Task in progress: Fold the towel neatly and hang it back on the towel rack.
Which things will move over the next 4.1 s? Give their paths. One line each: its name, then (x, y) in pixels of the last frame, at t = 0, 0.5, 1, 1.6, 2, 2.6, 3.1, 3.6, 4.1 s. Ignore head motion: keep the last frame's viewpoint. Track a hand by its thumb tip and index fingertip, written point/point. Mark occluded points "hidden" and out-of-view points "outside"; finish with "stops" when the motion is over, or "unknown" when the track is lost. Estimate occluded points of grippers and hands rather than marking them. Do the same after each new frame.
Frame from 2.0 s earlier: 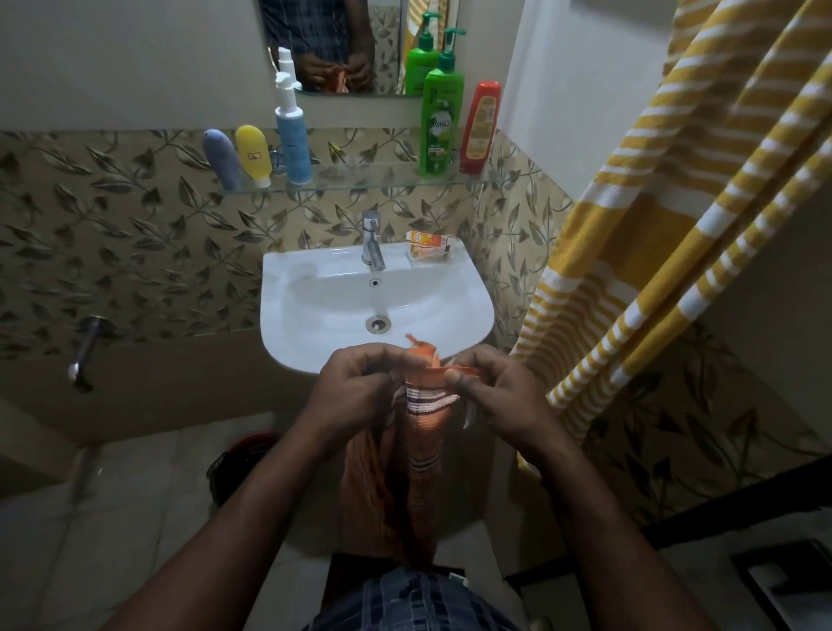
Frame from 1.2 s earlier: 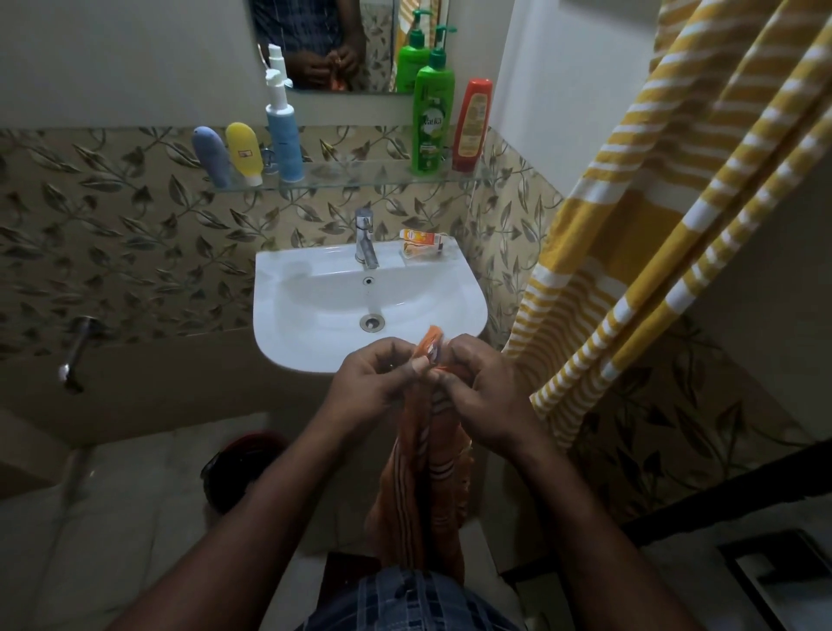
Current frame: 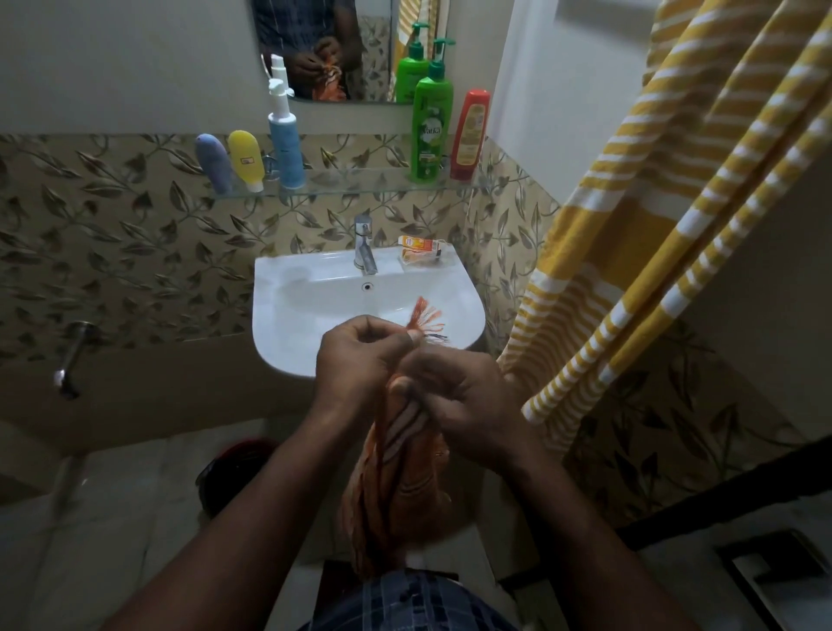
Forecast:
orange striped towel: (395, 466) (418, 464) (429, 456) (424, 460) (426, 458) (433, 450) (420, 443) (418, 452) (426, 453)
left hand: (412, 336)/(404, 340) (419, 345)/(428, 344) (427, 345)/(436, 345) (435, 349)/(444, 351) (430, 342)/(439, 349) (430, 345)/(439, 346) (416, 344)/(424, 333) (423, 342)/(424, 334) (427, 338)/(425, 333)
right hand: (403, 383)/(402, 378) (450, 349)/(447, 344) (439, 355)/(459, 340) (442, 355)/(464, 337) (452, 342)/(464, 337) (446, 348)/(457, 342) (437, 348)/(441, 339) (434, 343)/(442, 339) (438, 341)/(451, 338)

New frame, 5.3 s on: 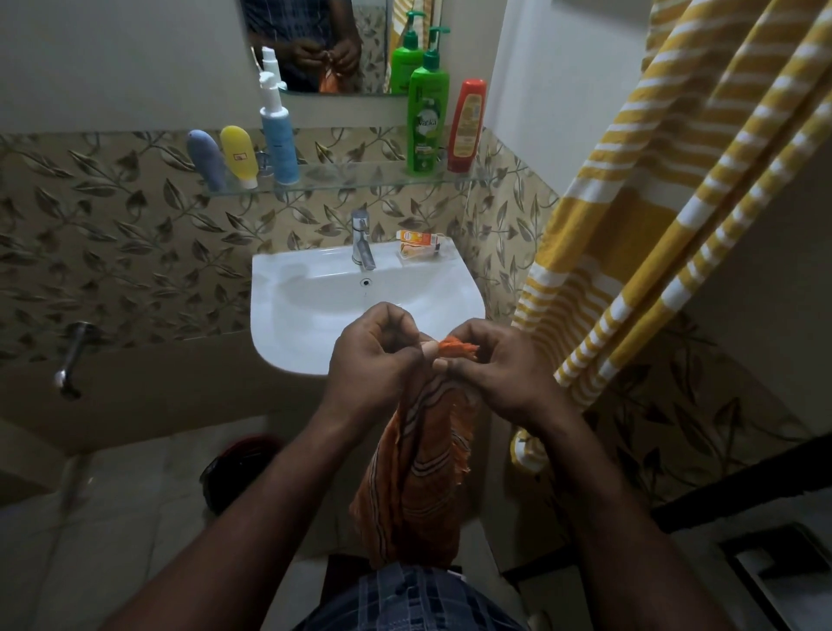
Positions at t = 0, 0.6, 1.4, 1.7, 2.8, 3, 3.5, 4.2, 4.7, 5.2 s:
orange striped towel: (419, 458) (439, 448) (449, 437) (442, 434) (453, 408) (446, 414) (440, 443) (443, 454) (468, 436) (457, 431)
left hand: (433, 346)/(418, 341) (443, 369)/(437, 364) (453, 357)/(444, 350) (449, 345)/(450, 339) (433, 344)/(442, 343) (431, 342)/(438, 349) (433, 348)/(436, 354) (434, 387)/(433, 384) (419, 372)/(413, 371) (417, 352)/(417, 369)
right hand: (434, 361)/(444, 353) (464, 334)/(464, 330) (487, 332)/(478, 318) (480, 324)/(474, 314) (510, 295)/(511, 292) (510, 300)/(508, 298) (508, 331)/(489, 310) (455, 357)/(465, 376) (498, 334)/(508, 351) (516, 321)/(523, 329)

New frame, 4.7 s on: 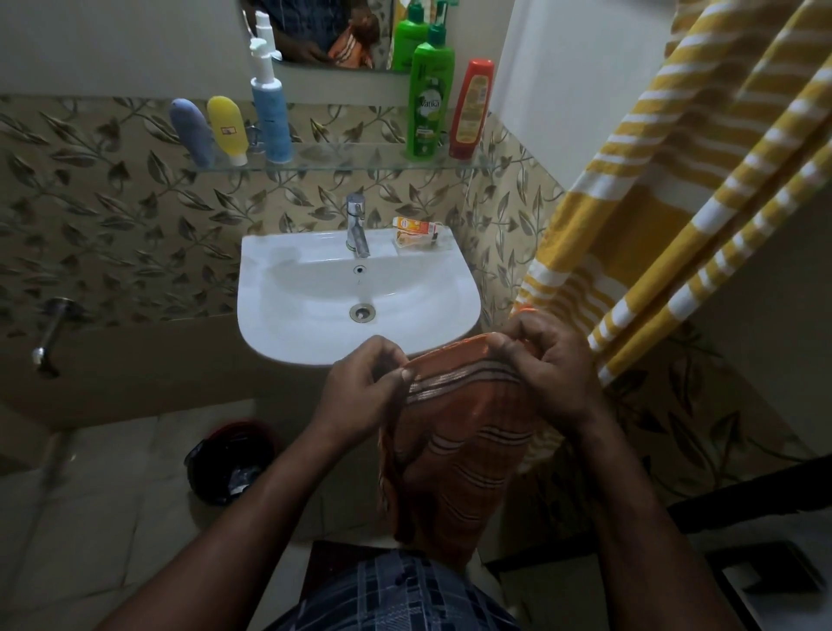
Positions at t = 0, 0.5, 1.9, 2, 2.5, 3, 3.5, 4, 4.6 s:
orange striped towel: (455, 440) (444, 434) (451, 445) (448, 444) (413, 477) (428, 463) (450, 437) (449, 462) (448, 465)
left hand: (408, 370)/(402, 368) (406, 349)/(405, 367) (392, 371)/(392, 379) (393, 366)/(393, 383) (431, 379)/(431, 387) (416, 394)/(419, 385) (390, 378)/(405, 374) (433, 377)/(441, 377) (373, 377)/(385, 364)
right hand: (493, 335)/(502, 353) (512, 321)/(519, 329) (489, 344)/(507, 355) (504, 334)/(522, 348) (424, 396)/(426, 355) (442, 377)/(456, 386) (523, 338)/(534, 355) (442, 395)/(442, 362) (458, 379)/(478, 393)

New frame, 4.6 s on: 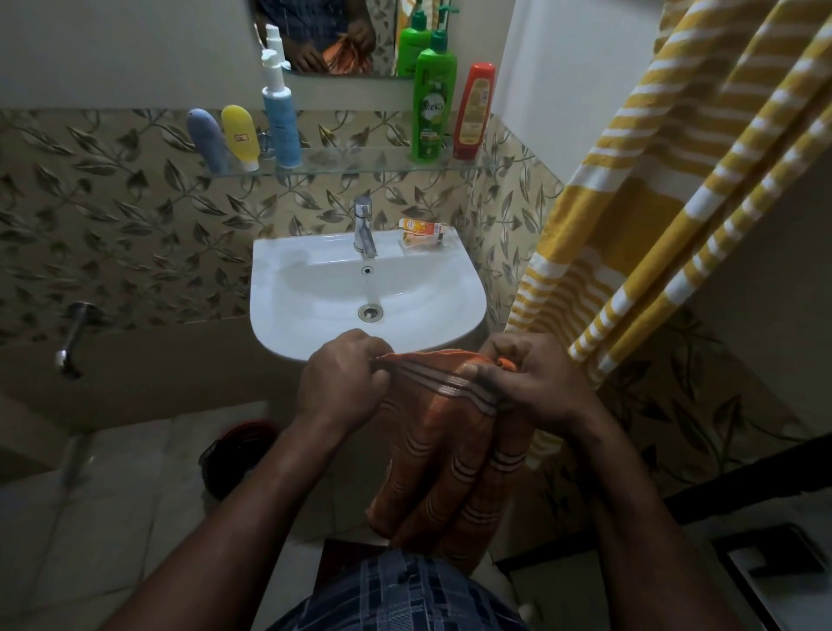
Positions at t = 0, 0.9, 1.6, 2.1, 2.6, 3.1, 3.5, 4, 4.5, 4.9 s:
orange striped towel: (455, 449) (437, 408) (401, 447) (430, 457) (436, 447) (445, 467) (456, 452) (426, 427) (377, 402) (361, 386)
left hand: (382, 367)/(393, 355) (365, 319)/(373, 333) (372, 340)/(382, 362) (412, 374)/(415, 382) (427, 405)/(416, 393) (432, 396)/(416, 397) (436, 410)/(437, 389) (421, 377)/(425, 368) (394, 347)/(391, 345) (380, 335)/(375, 335)
right hand: (463, 365)/(483, 379) (506, 323)/(510, 343) (459, 371)/(459, 351) (432, 388)/(439, 377) (445, 396)/(450, 389) (443, 395)/(450, 392) (461, 397)/(464, 391) (442, 370)/(445, 360) (401, 338)/(411, 336) (393, 329)/(403, 327)

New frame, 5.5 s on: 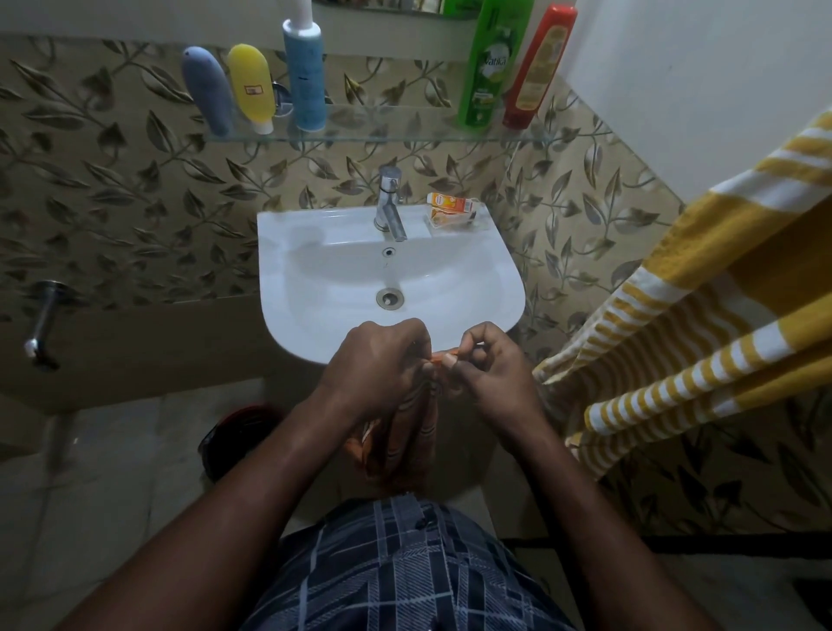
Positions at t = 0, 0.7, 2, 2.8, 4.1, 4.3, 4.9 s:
orange striped towel: (406, 427) (455, 408) (501, 364) (517, 346) (448, 364) (446, 358) (451, 330)
left hand: (425, 361)/(422, 349) (490, 339)/(486, 335) (412, 346)/(412, 351) (395, 373)/(383, 352) (343, 300)/(331, 310) (338, 293)/(328, 304) (338, 248)/(341, 255)
right hand: (440, 356)/(462, 357) (500, 333)/(530, 321) (568, 257)/(583, 245) (589, 227)/(613, 219) (567, 250)/(579, 247) (567, 254)/(579, 240) (584, 227)/(592, 211)

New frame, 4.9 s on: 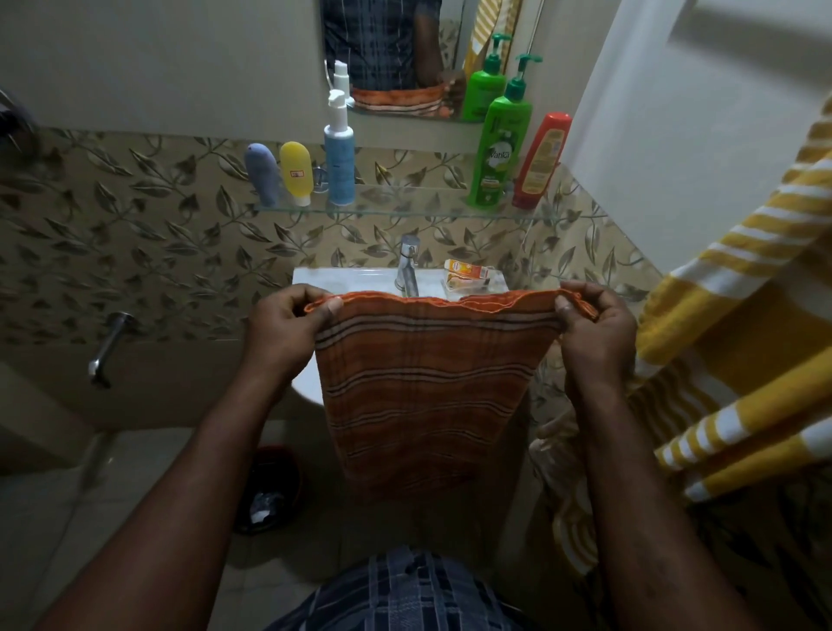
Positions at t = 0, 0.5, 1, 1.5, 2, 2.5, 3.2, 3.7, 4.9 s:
orange striped towel: (426, 384) (426, 406) (419, 408) (420, 404) (421, 402) (432, 418) (451, 447) stops
left hand: (334, 303)/(335, 309) (343, 329)/(345, 334) (331, 313)/(329, 326) (330, 317)/(328, 327) (329, 312)/(320, 322) (361, 312)/(352, 334) (439, 370)/(458, 355) (452, 379)/(455, 364) (457, 373)/(451, 365)
right hand: (560, 301)/(564, 287) (535, 353)/(535, 339) (541, 346)/(543, 335) (548, 336)/(552, 325) (551, 333)/(560, 323) (544, 334)/(556, 329) (475, 361)/(491, 356) (463, 369)/(478, 357) (469, 370)/(483, 356)

